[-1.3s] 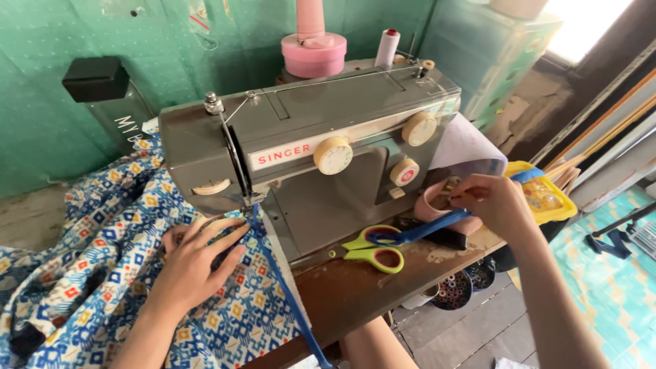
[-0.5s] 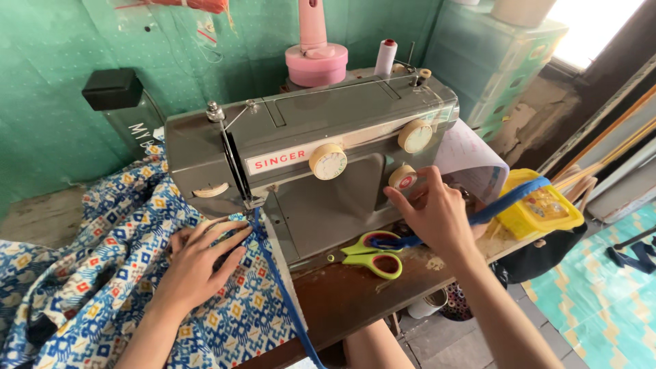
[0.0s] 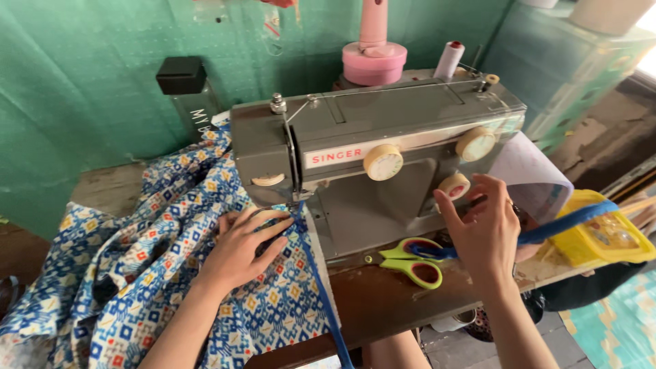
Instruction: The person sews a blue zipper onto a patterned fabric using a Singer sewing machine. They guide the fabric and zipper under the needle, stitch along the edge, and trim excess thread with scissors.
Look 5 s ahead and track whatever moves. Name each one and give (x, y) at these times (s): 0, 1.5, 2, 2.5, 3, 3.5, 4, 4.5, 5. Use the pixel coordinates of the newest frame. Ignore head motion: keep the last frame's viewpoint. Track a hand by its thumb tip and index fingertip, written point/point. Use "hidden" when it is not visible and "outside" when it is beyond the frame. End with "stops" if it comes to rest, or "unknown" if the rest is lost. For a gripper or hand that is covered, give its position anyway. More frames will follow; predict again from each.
patterned fabric with blue zipper: (179, 256) (179, 256) (179, 256) (179, 256) (160, 263) (174, 258) (182, 243) (179, 239) (175, 237)
left hand: (284, 240)/(289, 225) (283, 241)/(288, 224) (282, 241)/(286, 224) (281, 241)/(285, 222) (294, 243)/(291, 221) (292, 211)/(277, 199) (296, 204)/(268, 181) (285, 205)/(275, 203) (280, 202)/(273, 204)
right hand: (439, 197)/(473, 182) (365, 170)/(398, 160) (349, 201)/(362, 198) (323, 172)/(322, 167) (328, 182)/(323, 181) (308, 196)/(303, 198) (313, 192)/(310, 196) (309, 201)/(307, 207) (311, 199)/(307, 201)

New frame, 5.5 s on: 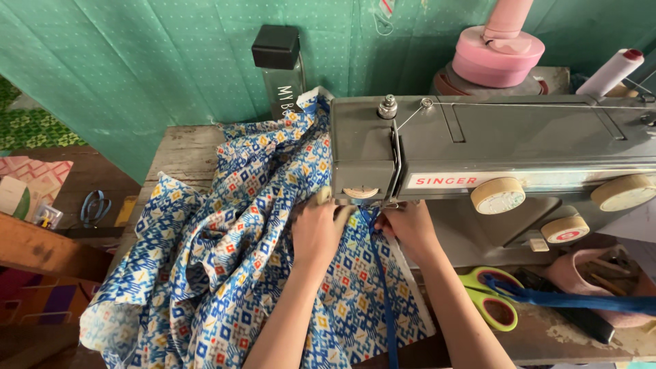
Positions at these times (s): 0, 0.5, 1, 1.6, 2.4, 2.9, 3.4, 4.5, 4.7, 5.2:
patterned fabric with blue zipper: (256, 251) (257, 251) (260, 251) (260, 248) (258, 247) (259, 246) (258, 249) (257, 258) (263, 265) (289, 295)
left hand: (352, 208)/(335, 210) (353, 207)/(341, 206) (353, 207)/(344, 201) (355, 208)/(342, 205) (350, 207)/(338, 205) (347, 209)/(344, 206) (347, 211)/(346, 206) (345, 215)/(339, 203) (342, 228)/(330, 202) (290, 253)/(297, 216)
right hand: (384, 204)/(380, 208) (391, 203)/(384, 204) (400, 197)/(399, 194) (426, 174)/(417, 170) (397, 190)/(406, 189) (399, 186)/(404, 188) (401, 182)/(404, 181) (373, 238)/(389, 235) (391, 229)/(397, 225) (397, 221)/(400, 214)

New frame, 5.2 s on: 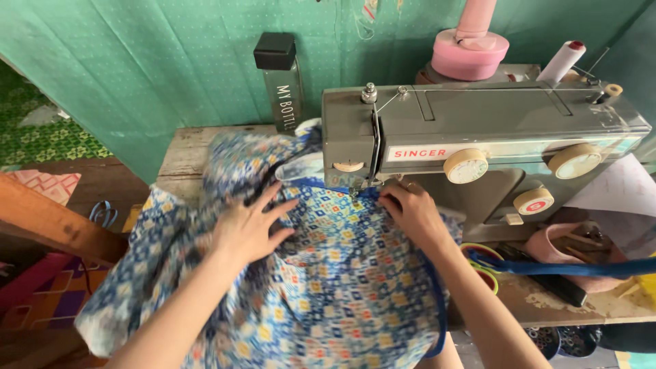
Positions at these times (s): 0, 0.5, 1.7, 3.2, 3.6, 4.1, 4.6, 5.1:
patterned fabric with blue zipper: (287, 266) (325, 293) (365, 297) (363, 292) (359, 292) (361, 299) stops
left hand: (287, 230)/(294, 198) (351, 303)/(348, 305) (372, 226)/(356, 204) (376, 230)/(351, 207) (375, 235)/(356, 209) (376, 229)/(355, 207) (376, 230)/(355, 210) (383, 235)/(363, 211)
right hand: (382, 199)/(384, 193) (381, 189)/(382, 179) (387, 187)/(382, 183) (382, 196)/(381, 185) (366, 193)/(370, 182) (378, 185)/(379, 182) (388, 194)/(378, 191) (382, 192)/(381, 191)

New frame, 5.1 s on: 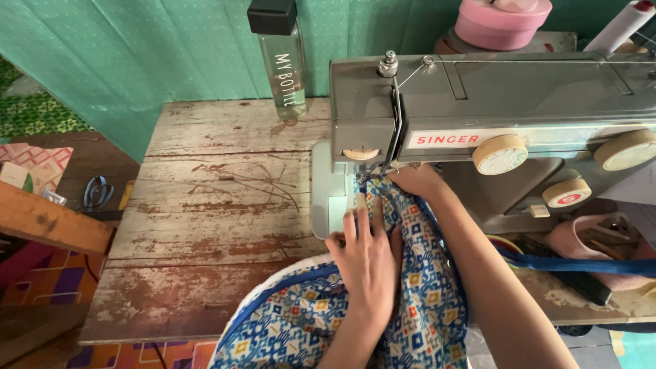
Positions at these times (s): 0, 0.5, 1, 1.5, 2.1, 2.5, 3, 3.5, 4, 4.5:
left hand: (396, 229)/(374, 201) (391, 230)/(374, 200) (392, 232)/(372, 200) (390, 230)/(369, 200) (390, 231)/(365, 217) (392, 232)/(365, 210) (391, 227)/(365, 203) (391, 227)/(363, 219) stops
right hand: (390, 175)/(388, 173) (389, 169)/(386, 165) (395, 175)/(384, 170) (387, 167)/(387, 163) (410, 134)/(404, 130) (410, 136)/(405, 131) (406, 137)/(397, 137) (402, 143)/(395, 144) (401, 144)/(394, 147) (387, 173)/(385, 176)

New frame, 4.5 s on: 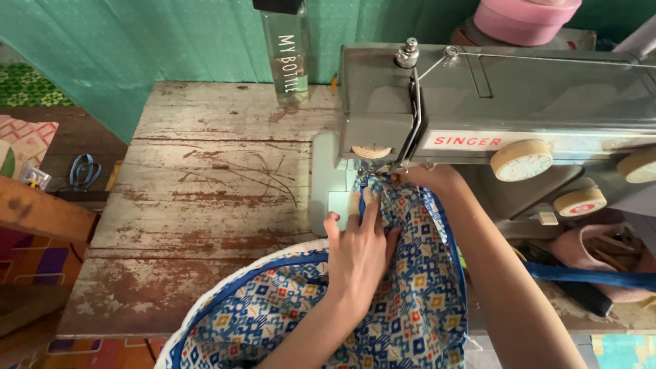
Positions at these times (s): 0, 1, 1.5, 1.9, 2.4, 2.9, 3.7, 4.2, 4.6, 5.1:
patterned fabric with blue zipper: (359, 289) (360, 287) (360, 287) (359, 289) (360, 289) (359, 291) (369, 286) (372, 281) (378, 278) (408, 287)
left hand: (395, 230)/(368, 221) (391, 225)/(367, 207) (392, 224)/(366, 210) (388, 226)/(371, 224) (393, 225)/(372, 197) (383, 230)/(375, 206) (361, 222)/(373, 199) (358, 221)/(370, 194) (353, 232)/(345, 219) (362, 275)/(366, 238)
right hand: (395, 168)/(392, 171) (397, 173)/(397, 178) (398, 175)/(396, 177) (397, 176)/(398, 176) (395, 175)/(399, 172) (396, 167)/(395, 169) (392, 171)/(396, 168) (395, 170)/(394, 164) (448, 288)/(464, 276) (493, 264)/(520, 254)

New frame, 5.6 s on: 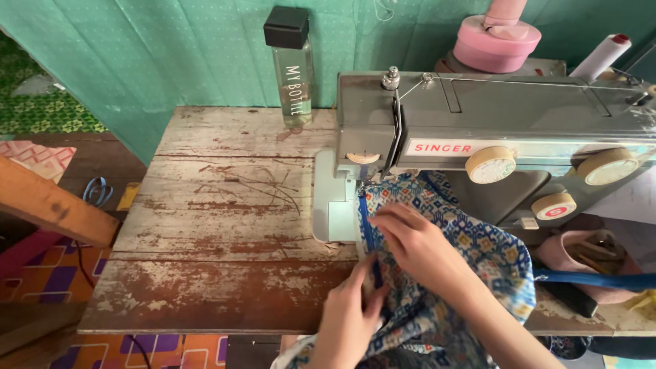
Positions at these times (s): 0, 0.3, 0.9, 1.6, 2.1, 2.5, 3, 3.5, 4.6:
patterned fabric with blue zipper: (436, 277) (436, 271) (430, 251) (422, 252) (426, 255) (429, 260) (425, 255) (419, 252) (423, 255)
left hand: (387, 289)/(379, 254) (369, 238)/(364, 226) (358, 229)/(359, 213) (355, 229)/(356, 205) (358, 224)/(360, 209) (358, 234)/(365, 220) (356, 235)/(363, 217) (353, 229)/(351, 219) (355, 216)/(346, 213)
right hand: (385, 232)/(377, 218) (387, 216)/(376, 202) (383, 215)/(369, 201) (386, 220)/(366, 203) (389, 224)/(370, 213) (391, 187)/(390, 181) (381, 187)/(378, 177) (378, 219)/(363, 204) (382, 203)/(375, 195)

